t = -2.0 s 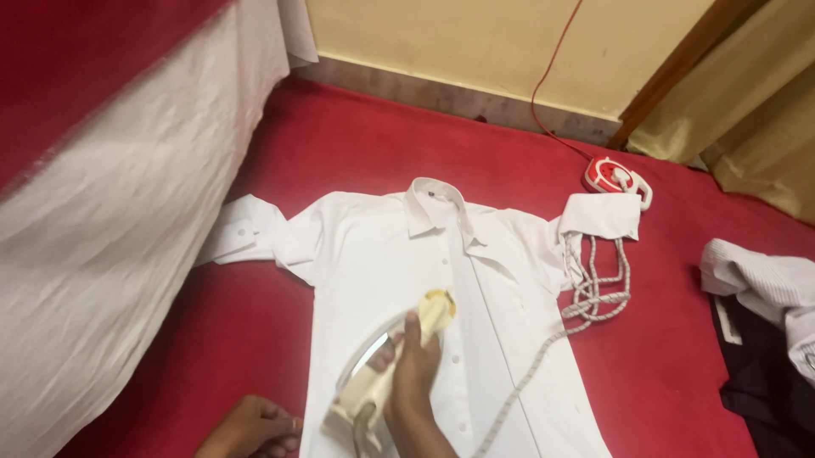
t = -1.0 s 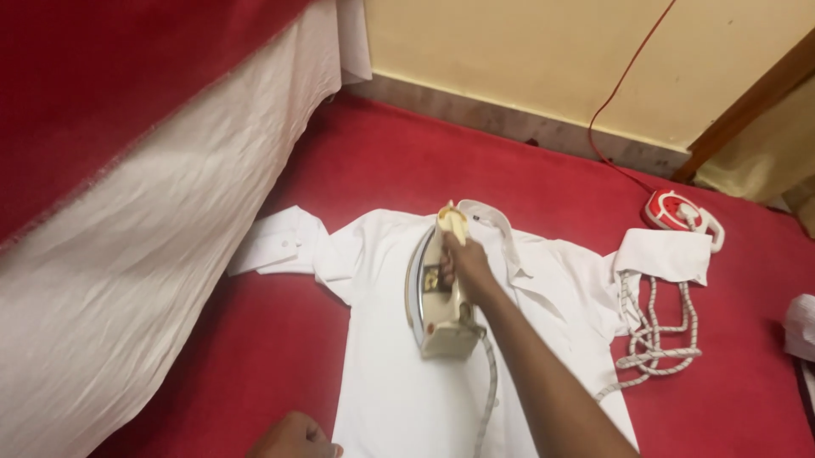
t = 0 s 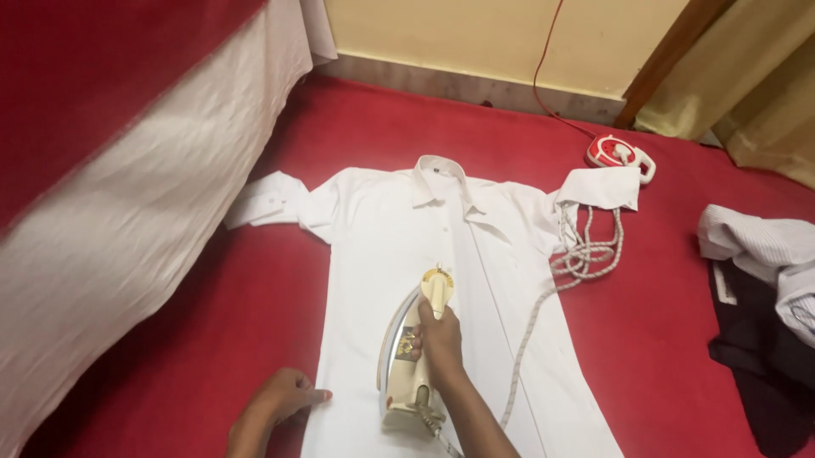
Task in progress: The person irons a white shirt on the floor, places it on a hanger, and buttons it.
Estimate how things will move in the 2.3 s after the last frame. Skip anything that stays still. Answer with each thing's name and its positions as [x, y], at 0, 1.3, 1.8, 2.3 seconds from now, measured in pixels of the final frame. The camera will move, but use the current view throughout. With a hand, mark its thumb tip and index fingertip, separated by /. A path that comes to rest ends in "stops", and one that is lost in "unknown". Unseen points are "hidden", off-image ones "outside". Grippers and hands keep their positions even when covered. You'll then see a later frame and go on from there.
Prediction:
cream electric iron: [413, 359] [416, 324] [419, 247] [388, 358]
right hand: [422, 301]/[418, 312] [420, 266]/[421, 286] [422, 193]/[422, 208] [374, 321]/[377, 336]

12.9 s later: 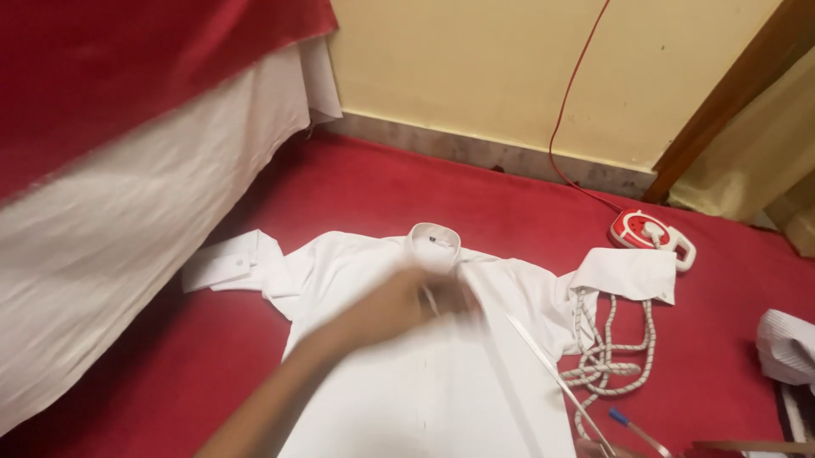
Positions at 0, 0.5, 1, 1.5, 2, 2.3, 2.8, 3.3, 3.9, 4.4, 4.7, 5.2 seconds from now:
white long-sleeved shirt: [430, 366] [426, 349] [437, 356] [434, 425] outside outside outside outside hidden hidden outside [449, 340]
metal hanger with blue tip: hidden hidden [559, 358] [528, 374] [517, 416] [515, 419] outside outside [626, 365] outside [709, 256] [481, 185]
left hand: [437, 280]/[445, 269] [417, 249]/[416, 242] [411, 268]/[428, 243] [455, 351]/[484, 312] [491, 407]/[500, 394] [491, 422]/[523, 389] outside outside/[555, 440] [629, 389]/[488, 385] unknown

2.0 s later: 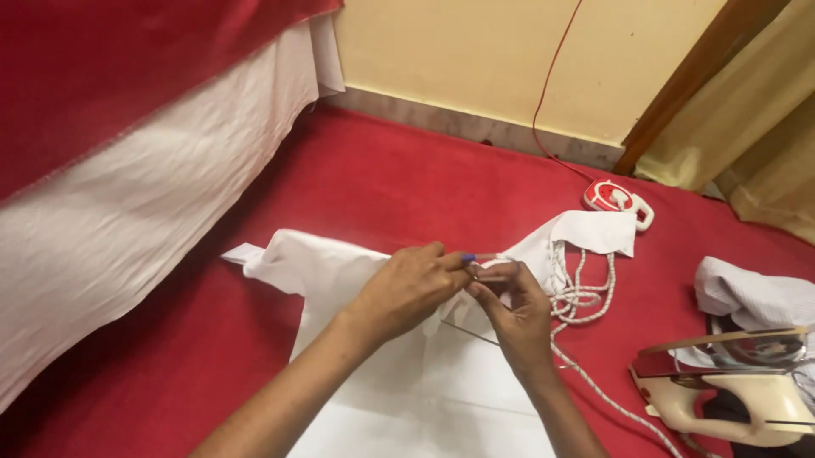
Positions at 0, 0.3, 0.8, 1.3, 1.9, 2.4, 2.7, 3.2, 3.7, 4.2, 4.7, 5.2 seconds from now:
white long-sleeved shirt: [427, 363] [424, 362] [430, 380] [461, 383] [511, 353] [512, 373] [471, 313] [421, 265] [423, 287] [417, 292] stops
metal hanger with blue tip: [469, 295] [465, 284] [479, 322] [480, 280] [508, 187] [518, 197] [548, 130] [447, 142] [438, 193] [432, 198] stops
left hand: [449, 283]/[456, 276] [447, 276]/[468, 255] [438, 302]/[475, 281] [443, 252]/[474, 235] [489, 159]/[428, 129] [530, 162]/[412, 106] [425, 126]/[345, 67] [340, 214]/[336, 192] [421, 276]/[412, 250] [424, 254]/[430, 243] [420, 240]/[420, 236] [425, 246]/[425, 245]
right hand: [476, 286]/[489, 274] [496, 350]/[534, 343] [569, 329]/[565, 325] [692, 352]/[696, 345] [589, 364]/[604, 352] [673, 230]/[677, 183] [686, 149]/[688, 133] [489, 151]/[490, 148] [477, 196]/[477, 188] [433, 266]/[444, 252] [435, 256]/[444, 252] [448, 250]/[450, 251]

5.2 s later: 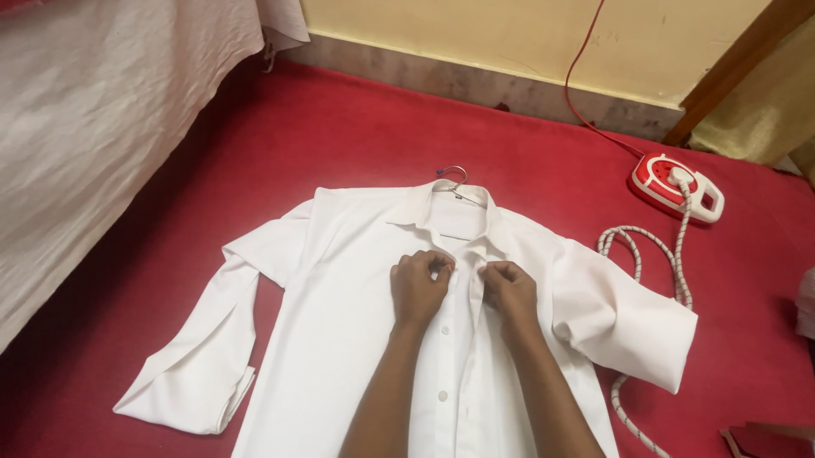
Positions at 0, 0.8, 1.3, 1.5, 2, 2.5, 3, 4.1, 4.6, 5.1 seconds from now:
white long-sleeved shirt: [433, 337] [437, 343] [436, 342] [436, 343] [437, 343] [436, 345] [434, 346] outside outside [448, 453]
left hand: [449, 268]/[450, 266] [455, 270]/[452, 268] [453, 269]/[450, 268] [455, 266]/[450, 268] [453, 268]/[444, 270] [451, 269]/[441, 261] [445, 266]/[429, 247] outside outside outside
right hand: [481, 271]/[483, 271] [464, 270]/[472, 265] [472, 274]/[472, 266] [466, 276]/[469, 266] [457, 280]/[462, 270] [460, 278]/[461, 272] [469, 281]/[468, 274] outside outside outside

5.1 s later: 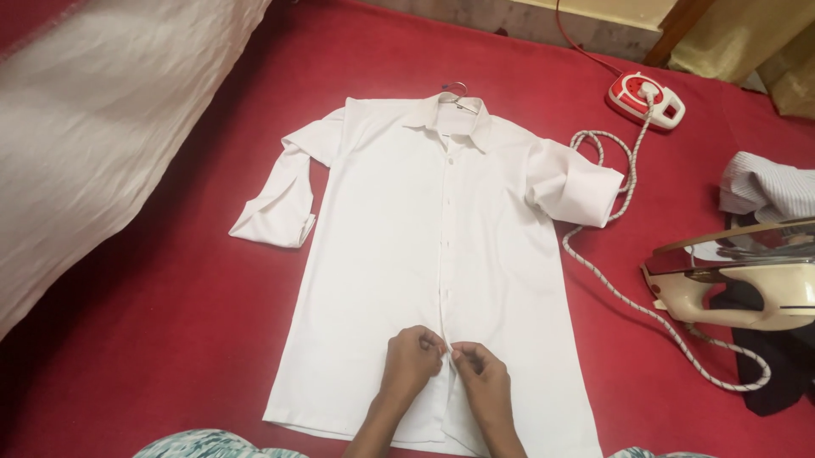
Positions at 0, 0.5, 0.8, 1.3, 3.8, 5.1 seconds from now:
white long-sleeved shirt: [437, 262] [434, 263] [434, 264] [437, 265] [433, 235] [433, 235]
left hand: [440, 346]/[439, 351] [433, 349]/[438, 352] [434, 348]/[437, 353] [435, 351]/[437, 351] [402, 364]/[398, 367] unknown
right hand: [455, 354]/[454, 350] [458, 350]/[455, 346] [456, 353]/[448, 352] [447, 357]/[445, 353] [477, 351]/[475, 351] [474, 115]/[476, 117]

